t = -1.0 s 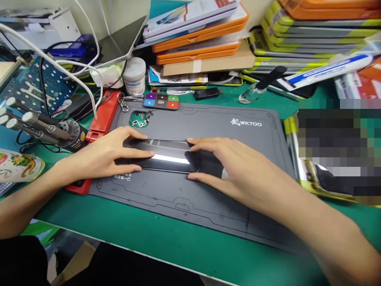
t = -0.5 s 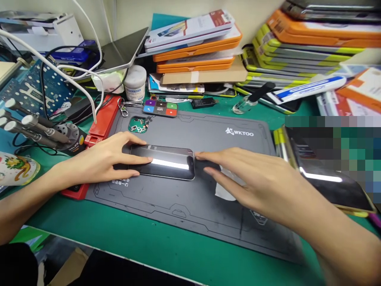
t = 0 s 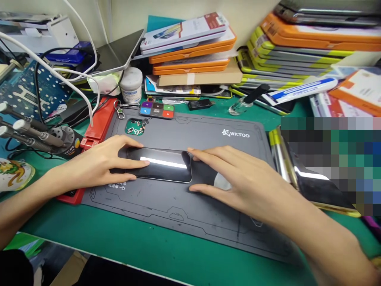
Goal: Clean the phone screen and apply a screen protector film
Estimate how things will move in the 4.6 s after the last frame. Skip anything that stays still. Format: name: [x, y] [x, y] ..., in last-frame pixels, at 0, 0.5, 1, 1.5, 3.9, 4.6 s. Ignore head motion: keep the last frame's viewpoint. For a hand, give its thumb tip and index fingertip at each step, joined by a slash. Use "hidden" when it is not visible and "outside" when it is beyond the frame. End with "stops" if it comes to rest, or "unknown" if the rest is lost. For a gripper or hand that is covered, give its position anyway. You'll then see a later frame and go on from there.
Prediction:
white cleaning wipe: [222, 182] [222, 182] [222, 182] [222, 182] hidden [201, 174]
clear screen protector: [159, 164] [158, 164] [159, 162] [160, 160] [151, 187] [149, 174]
left hand: [132, 175]/[149, 165] [130, 176]/[148, 166] [129, 174]/[147, 165] [130, 173]/[149, 162] [132, 192]/[144, 176] [132, 180]/[145, 168]
right hand: [193, 184]/[189, 151] [181, 181]/[185, 147] [180, 180]/[185, 150] [181, 179]/[182, 149] [186, 197]/[175, 181] [220, 180]/[211, 170]

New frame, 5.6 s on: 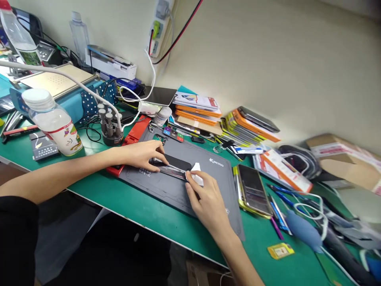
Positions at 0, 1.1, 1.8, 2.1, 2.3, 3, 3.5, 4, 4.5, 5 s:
white cleaning wipe: [196, 172] [197, 165] [197, 162] [196, 171] [195, 162] [195, 171] [194, 173] [193, 171] [191, 172] [192, 168]
left hand: [159, 170]/[168, 165] [159, 171]/[173, 150] [159, 169]/[171, 149] [160, 171]/[173, 149] [160, 169]/[172, 147] [160, 171]/[172, 149] [161, 170]/[172, 149] [160, 171]/[172, 149] [161, 173]/[172, 149] [155, 114]/[163, 136]
right hand: [189, 186]/[183, 173] [190, 175]/[185, 164] [189, 173]/[183, 162] [187, 185]/[182, 169] [185, 169]/[181, 158] [183, 184]/[181, 166] [183, 187]/[179, 169] [180, 184]/[177, 165] [177, 189]/[176, 168] [175, 182]/[175, 162]

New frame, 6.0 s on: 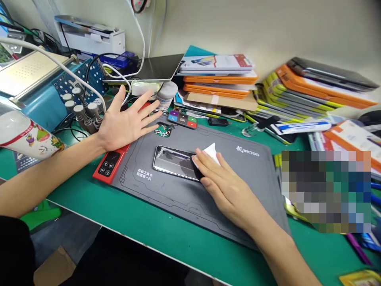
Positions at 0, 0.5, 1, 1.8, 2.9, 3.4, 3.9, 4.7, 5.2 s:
white cleaning wipe: [210, 153] [202, 159] [197, 153] [189, 168] [172, 147] [187, 151] [173, 146] [173, 150] [177, 151]
left hand: [125, 90]/[153, 91] [123, 88]/[152, 91] [124, 89]/[153, 92] [128, 92]/[153, 94] [132, 97]/[158, 105] [135, 97]/[161, 106] [138, 99]/[162, 105] [137, 99]/[162, 106] [141, 101]/[163, 107]
right hand: [203, 181]/[194, 158] [195, 180]/[185, 163] [200, 179]/[187, 161] [178, 186]/[169, 172] [156, 168]/[157, 154] [172, 168]/[172, 162] [161, 163]/[164, 158] [163, 162]/[165, 159] [162, 164]/[166, 161]

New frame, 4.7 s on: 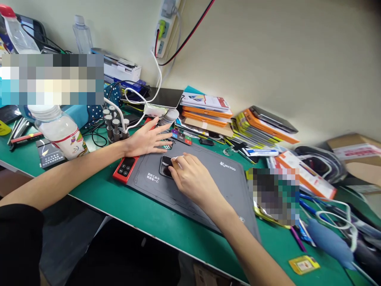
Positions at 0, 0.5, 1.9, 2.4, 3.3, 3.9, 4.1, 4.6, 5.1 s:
white cleaning wipe: [179, 158] [182, 159] [199, 175] [176, 165] [194, 167] [183, 167] [186, 172] [180, 168] [171, 163]
left hand: [158, 116]/[171, 124] [160, 119]/[172, 124] [163, 120]/[174, 124] [162, 117]/[174, 123] [164, 119]/[175, 125] [165, 119]/[176, 124] [165, 119]/[176, 126] [166, 122]/[175, 126] [163, 124]/[174, 128]
right hand: [171, 167]/[170, 166] [170, 168]/[171, 168] [191, 192]/[186, 177] [164, 183]/[160, 170] [187, 182]/[180, 168] [175, 185]/[167, 172] [179, 188]/[171, 176] [174, 184]/[165, 175] [170, 182]/[159, 174]

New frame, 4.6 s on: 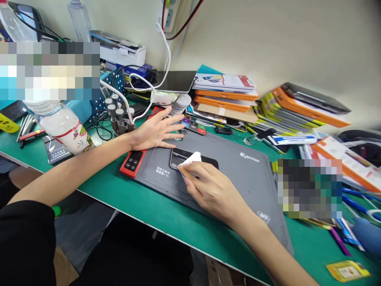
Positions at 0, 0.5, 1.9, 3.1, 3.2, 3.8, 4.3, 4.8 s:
white cleaning wipe: [192, 160] [181, 155] [215, 163] [213, 157] [211, 156] [188, 146] [192, 150] [211, 155]
left hand: [174, 110]/[185, 113] [171, 111]/[183, 116] [169, 105]/[185, 113] [171, 108]/[184, 115] [171, 108]/[184, 114] [171, 110]/[184, 115] [170, 112]/[183, 117] [174, 115]/[161, 139]
right hand: [185, 178]/[175, 169] [180, 176]/[168, 168] [211, 179]/[201, 170] [208, 168]/[201, 167] [203, 165]/[197, 165] [183, 158]/[178, 159] [184, 159]/[179, 160] [210, 168]/[202, 165]

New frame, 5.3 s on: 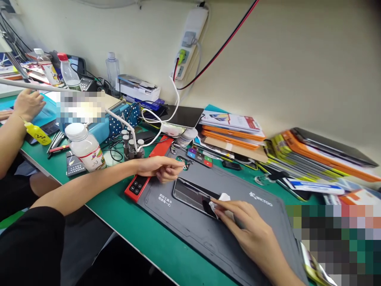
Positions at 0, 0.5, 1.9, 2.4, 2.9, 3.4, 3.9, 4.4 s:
white cleaning wipe: [222, 202] [214, 205] [207, 202] [179, 193] [186, 196] [218, 220] [242, 215] hidden
left hand: [187, 164]/[165, 171] [185, 163]/[160, 166] [186, 164]/[163, 165] [185, 164]/[163, 164] [187, 163]/[162, 164] [186, 163]/[164, 165] [187, 185]/[195, 177] [182, 183]/[192, 185]
right hand: [219, 211]/[213, 202] [222, 217]/[218, 197] [185, 218]/[201, 194] [164, 212]/[173, 186] [173, 215]/[180, 188] [213, 238]/[214, 210] [259, 222]/[246, 212] [238, 210]/[227, 203]

